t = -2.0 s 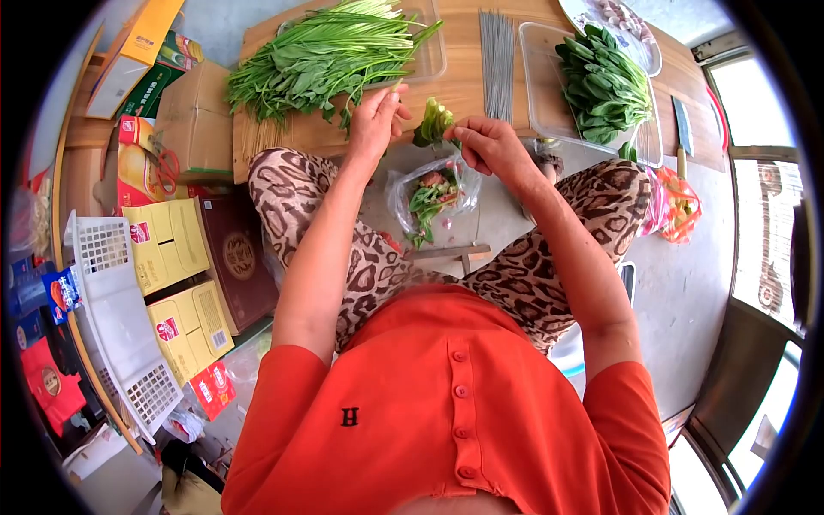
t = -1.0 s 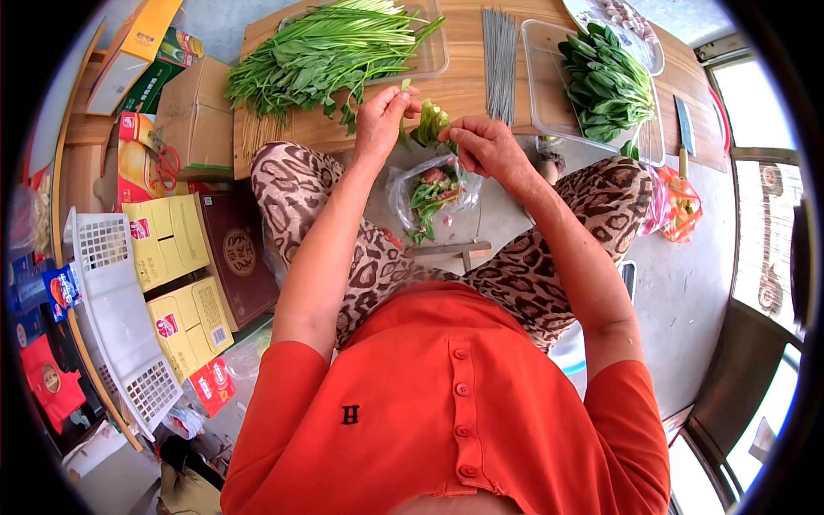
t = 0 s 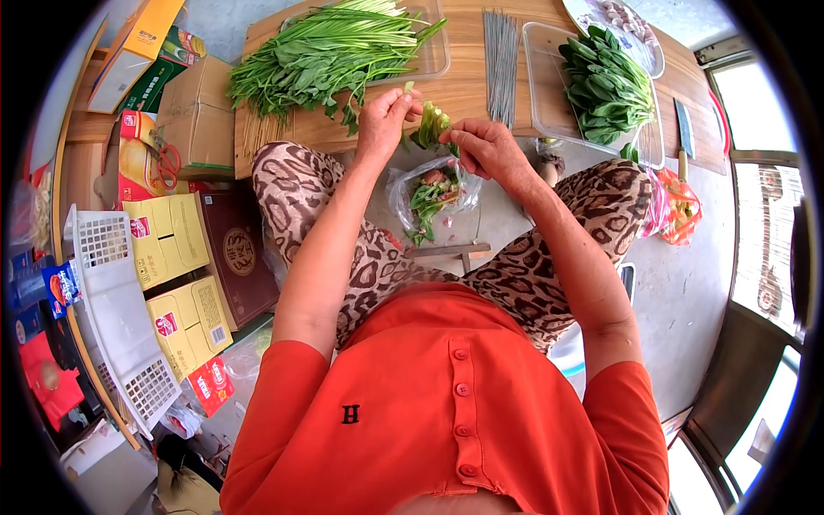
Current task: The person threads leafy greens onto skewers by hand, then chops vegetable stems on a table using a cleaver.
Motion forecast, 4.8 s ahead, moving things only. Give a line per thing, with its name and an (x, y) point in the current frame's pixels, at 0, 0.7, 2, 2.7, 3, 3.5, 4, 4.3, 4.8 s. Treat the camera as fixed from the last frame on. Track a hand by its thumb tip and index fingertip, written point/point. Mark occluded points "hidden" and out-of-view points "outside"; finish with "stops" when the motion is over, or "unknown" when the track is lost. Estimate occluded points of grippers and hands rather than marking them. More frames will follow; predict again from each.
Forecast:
skewer of leafy greens: (431, 126) (432, 125) (455, 105) (464, 99) (459, 96) (449, 92) (442, 102) (448, 97) (452, 101)
left hand: (409, 96)/(418, 96) (411, 98)/(416, 93) (396, 84)/(395, 72) (362, 47)/(355, 20) (348, 16)/outside (362, 16)/(340, 10) (375, 51)/(358, 34) (381, 34)/(373, 6) (402, 69)/(399, 35)
right hand: (454, 132)/(444, 143) (455, 132)/(443, 143) (485, 113)/(470, 123) (491, 112)/(475, 121) (486, 112)/(471, 121) (476, 108)/(460, 118) (470, 117)/(457, 128) (471, 113)/(459, 123) (483, 112)/(467, 122)

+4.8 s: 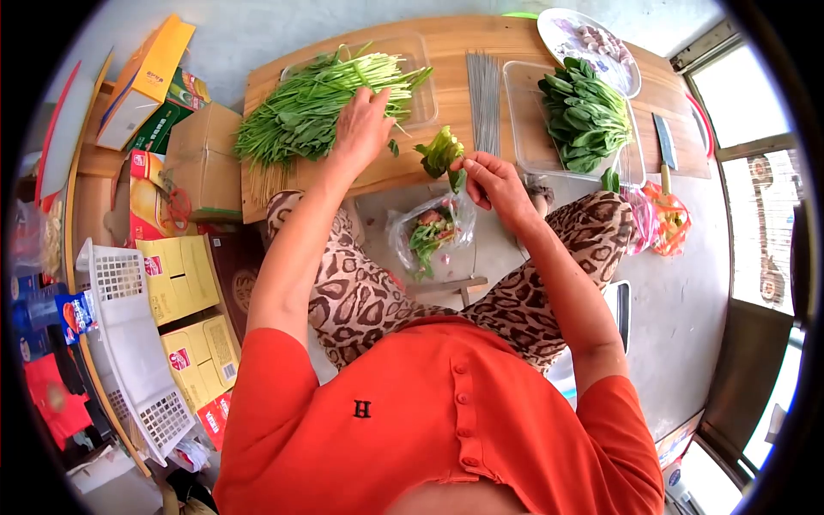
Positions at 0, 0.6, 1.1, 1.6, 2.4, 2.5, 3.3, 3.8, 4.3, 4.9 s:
skewer of leafy greens: (442, 152) (407, 114) (191, 159) (187, 124) (191, 150) stops
left hand: (396, 122)/(392, 90) (438, 219)/(443, 207) (207, 214)/(208, 197) (177, 173)/(182, 162) (229, 141)/(224, 127) (270, 127)/(267, 112) (353, 130)/(354, 120) (357, 133)/(359, 125) (356, 134)/(358, 126) (365, 131)/(368, 124)
right hand: (469, 161)/(456, 171) (411, 151)/(393, 148) (391, 172)/(379, 170) (469, 188)/(460, 190) (493, 157)/(488, 158) (495, 155)/(492, 157) (485, 157)/(492, 164) (487, 158)/(487, 165) (421, 145)/(429, 145) (414, 134)/(414, 137)

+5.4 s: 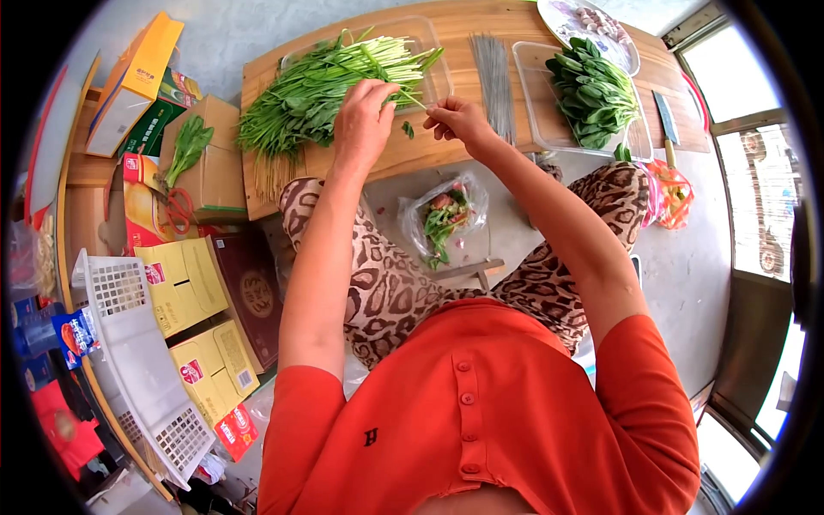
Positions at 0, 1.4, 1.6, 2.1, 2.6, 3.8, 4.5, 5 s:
cleaver with wooden handle: (667, 122) (667, 122) (667, 122) (667, 122) (667, 122) (662, 124) (689, 58) (557, 43)
single thin green stem: (412, 98) hidden hidden (327, 28) (310, 74) (412, 149) (392, 127) hidden
left hand: (395, 105)/(397, 91) (379, 71)/(366, 71) (385, 73)/(373, 75) (323, 33)/(325, 36) (305, 76)/(308, 74) (409, 155)/(408, 149) (387, 135)/(385, 135) (379, 58)/(378, 57)
right hand: (429, 109)/(430, 114) (569, 112)/(560, 114) (567, 114)/(558, 117) (570, 118)/(562, 121) (597, 112)/(586, 111) (661, 145)/(658, 154) (666, 89)/(657, 90) (554, 76)/(552, 85)

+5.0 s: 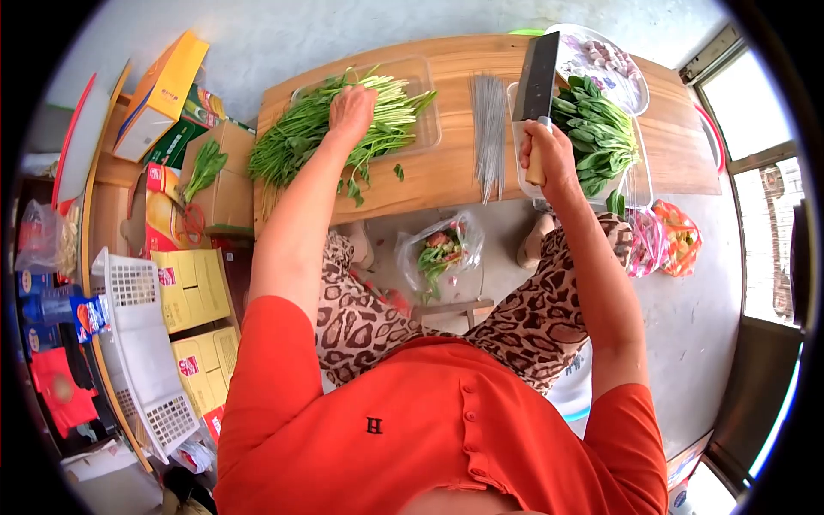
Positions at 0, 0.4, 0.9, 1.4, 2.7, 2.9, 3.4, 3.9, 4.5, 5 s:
cleaver with wooden handle: (536, 88) (520, 81) (510, 86) (505, 95) (452, 140) (479, 139) (477, 126) (486, 136) (480, 193) (462, 208)
bunch of long green stems: (337, 103) (342, 103) (320, 103) (270, 99) (326, 173) (344, 184) (341, 154) (354, 183) (358, 183) (353, 188)
left hand: (371, 103)/(371, 102) (367, 109)/(370, 99) (354, 92)/(346, 80) (286, 64)/(287, 65) (360, 165)/(357, 158) (379, 180)/(377, 169) (372, 150)/(370, 144) (394, 176)/(393, 158) (399, 179)/(399, 172) (404, 200)/(413, 194)
right hand: (529, 124)/(527, 134) (516, 124)/(515, 133) (508, 131)/(508, 140) (504, 136)/(503, 146) (465, 170)/(468, 179) (488, 166)/(490, 178) (487, 164)/(491, 174) (493, 188)/(499, 191) (500, 225)/(503, 228) (488, 234)/(493, 230)

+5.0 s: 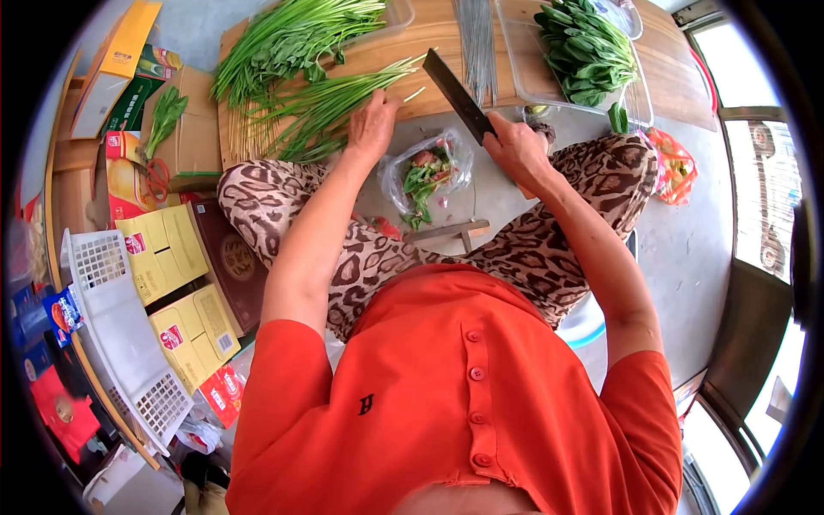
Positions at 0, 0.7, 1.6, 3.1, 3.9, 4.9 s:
cleaver with wooden handle: (462, 100) (444, 109) (449, 104) (441, 107) (466, 93) (444, 106)
left hand: (388, 109)/(398, 102) (390, 112)/(400, 103) (375, 85)/(371, 77) (396, 108)/(389, 104) (379, 79)/(373, 75) (395, 104)/(388, 99)
right hand: (490, 135)/(495, 131) (468, 138)/(479, 132) (472, 135)/(477, 131) (463, 138)/(474, 135) (488, 121)/(487, 123) (466, 139)/(475, 133)

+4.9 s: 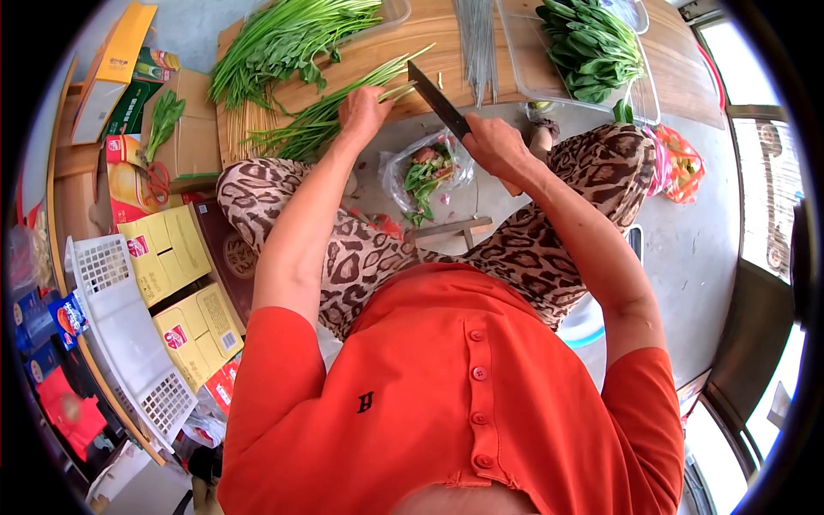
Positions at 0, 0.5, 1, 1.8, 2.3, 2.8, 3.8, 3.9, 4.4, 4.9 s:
cleaver with wooden handle: (442, 104) (437, 103) (441, 98) (459, 96) (444, 103) (441, 106) (456, 95) (455, 94) (450, 99) (442, 105)
left hand: (392, 103)/(386, 97) (393, 102)/(386, 98) (383, 89)/(375, 82) (388, 82)/(381, 74) (394, 100)/(387, 93) (394, 99)/(387, 98) (387, 84)/(379, 75) (385, 82)/(378, 72) (389, 90)/(382, 81) (392, 97)/(385, 91)
right hand: (464, 138)/(473, 132) (467, 133)/(472, 130) (472, 127)/(474, 125) (482, 126)/(484, 126) (470, 134)/(475, 130) (467, 133)/(469, 132) (480, 123)/(482, 124) (478, 122)/(483, 123) (475, 129)/(477, 129) (460, 135)/(470, 132)

